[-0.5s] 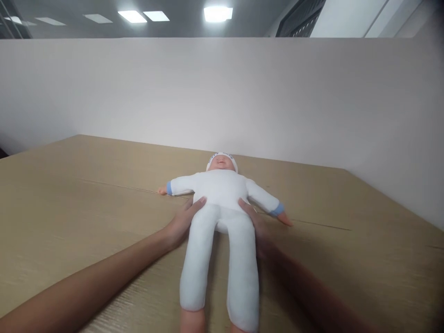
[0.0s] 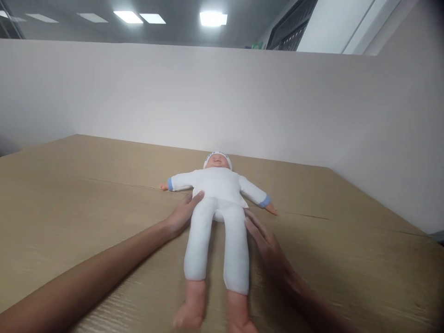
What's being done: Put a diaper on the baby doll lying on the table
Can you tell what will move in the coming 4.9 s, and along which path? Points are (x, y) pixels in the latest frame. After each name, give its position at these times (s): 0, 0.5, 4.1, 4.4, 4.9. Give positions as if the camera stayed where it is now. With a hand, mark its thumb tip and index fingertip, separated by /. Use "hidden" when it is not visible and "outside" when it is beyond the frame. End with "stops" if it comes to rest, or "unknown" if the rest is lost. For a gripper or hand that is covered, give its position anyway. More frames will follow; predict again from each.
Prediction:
white diaper with orange print: hidden hidden outside (214, 331) (214, 330)
left hand: (202, 192)/(208, 189) (200, 199)/(206, 197) (173, 254)/(170, 245) (156, 266)/(155, 258) (163, 255)/(156, 252)
right hand: (247, 216)/(238, 206) (249, 245)/(243, 228) (287, 268)/(291, 291) (279, 280)/(284, 303) (284, 260)/(287, 270)

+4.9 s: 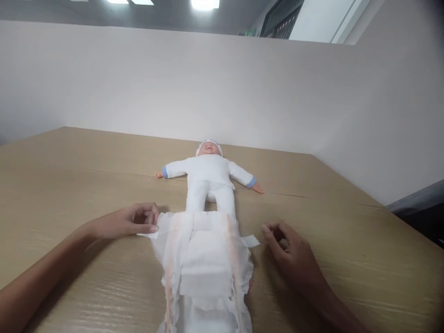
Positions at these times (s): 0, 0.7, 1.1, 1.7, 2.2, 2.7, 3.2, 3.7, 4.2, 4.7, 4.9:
baby doll in white outfit: (210, 178) (210, 178) (210, 178) (210, 178) (210, 181) (210, 177) (213, 169) (213, 169) (211, 169) (210, 172) (213, 178)
white diaper with orange print: (203, 282) (204, 315) outside outside outside (206, 327) (204, 275) (198, 239) (202, 242) (211, 247) (211, 247)
left hand: (158, 228)/(152, 227) (154, 230)/(154, 226) (171, 227)/(174, 217) (178, 255)/(210, 256) (212, 263)/(220, 275) (227, 237)/(251, 241) (238, 211)/(249, 192) (229, 184)/(247, 179) (232, 174)/(246, 180) (239, 228)/(251, 232) (231, 255)/(253, 251)
right hand: (263, 227)/(266, 236) outside/(172, 266) outside/(171, 317) outside outside outside/(186, 277) (186, 263)/(195, 226) (192, 207)/(194, 194) unknown

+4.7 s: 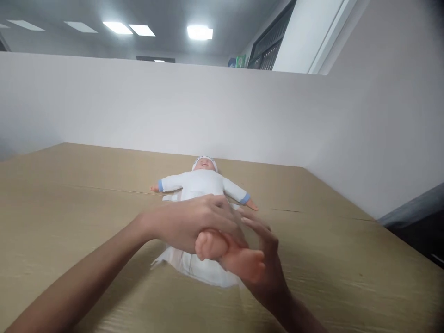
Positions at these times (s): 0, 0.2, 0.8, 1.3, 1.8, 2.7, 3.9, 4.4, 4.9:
baby doll in white outfit: (203, 191) (207, 197) (203, 195) (202, 194) (202, 196) (203, 212) (206, 207) stops
white diaper with orange print: (194, 264) (194, 264) (194, 264) (194, 264) (200, 254) (210, 256) (210, 242) (207, 225) (204, 224)
left hand: (230, 251)/(242, 256) (223, 280)/(245, 276) (165, 280)/(181, 267) (167, 282)/(181, 270) (168, 291)/(183, 273) outside (189, 216)/(194, 215) (190, 199)/(186, 217) (192, 209)/(189, 218)

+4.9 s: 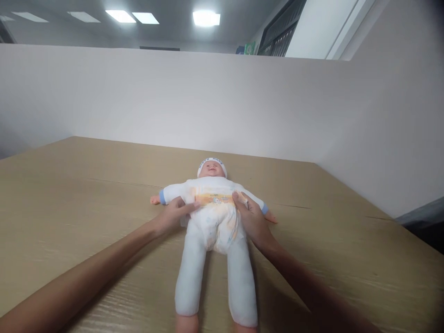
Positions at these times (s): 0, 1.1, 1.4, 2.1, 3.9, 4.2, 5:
white diaper with orange print: (215, 218) (216, 219) (215, 219) (221, 225) stops
left hand: (200, 203)/(197, 211) (195, 195)/(197, 199) (193, 194)/(189, 204) (242, 207)/(243, 197) (233, 207)/(234, 198) (233, 206)/(234, 198) (232, 209)/(239, 210)
right hand: (232, 191)/(233, 203) (234, 187)/(223, 195) (236, 193)/(237, 206) (239, 189)/(237, 195) (240, 211)/(245, 236) (240, 207)/(235, 208) (239, 211)/(244, 214)

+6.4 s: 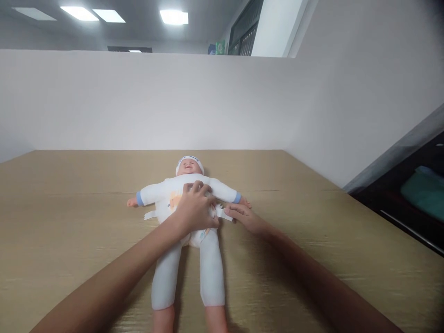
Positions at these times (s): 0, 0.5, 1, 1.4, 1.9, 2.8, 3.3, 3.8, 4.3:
white diaper with orange print: (193, 228) (189, 226) (187, 224) (189, 222) (185, 220) (180, 219) (187, 224) stops
left hand: (217, 218)/(215, 209) (212, 219)/(215, 194) (208, 206)/(208, 184) (197, 198)/(207, 183) (181, 191)/(188, 184) (155, 214)/(151, 215) (156, 205)/(152, 215) (152, 201)/(151, 211) (161, 201)/(161, 210)
right hand: (223, 209)/(230, 219) (208, 194)/(215, 206) (189, 192)/(201, 204) (204, 192)/(204, 203) (205, 215)/(191, 203) (173, 220)/(152, 213) (158, 224)/(165, 221) (161, 226)/(149, 193) (160, 225)/(148, 191)

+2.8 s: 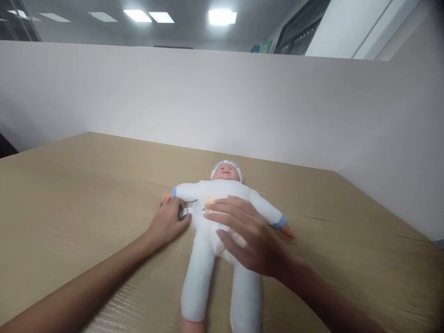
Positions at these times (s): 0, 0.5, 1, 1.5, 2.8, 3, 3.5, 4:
white diaper with orange print: (221, 228) (222, 234) (223, 236) (224, 235) (225, 229) (233, 234) stops
left hand: (187, 214)/(182, 213) (189, 205)/(184, 214) (189, 201)/(186, 211) (200, 203)/(197, 212) (221, 209)/(208, 215) (234, 258)/(227, 265) (207, 262)/(203, 256) (213, 261)/(206, 261)
right hand: (221, 231)/(202, 218) (194, 227)/(201, 225) (197, 229)/(188, 191) (196, 228)/(188, 189) (237, 228)/(234, 241) outside (244, 274)/(239, 267) (237, 276)/(231, 257)

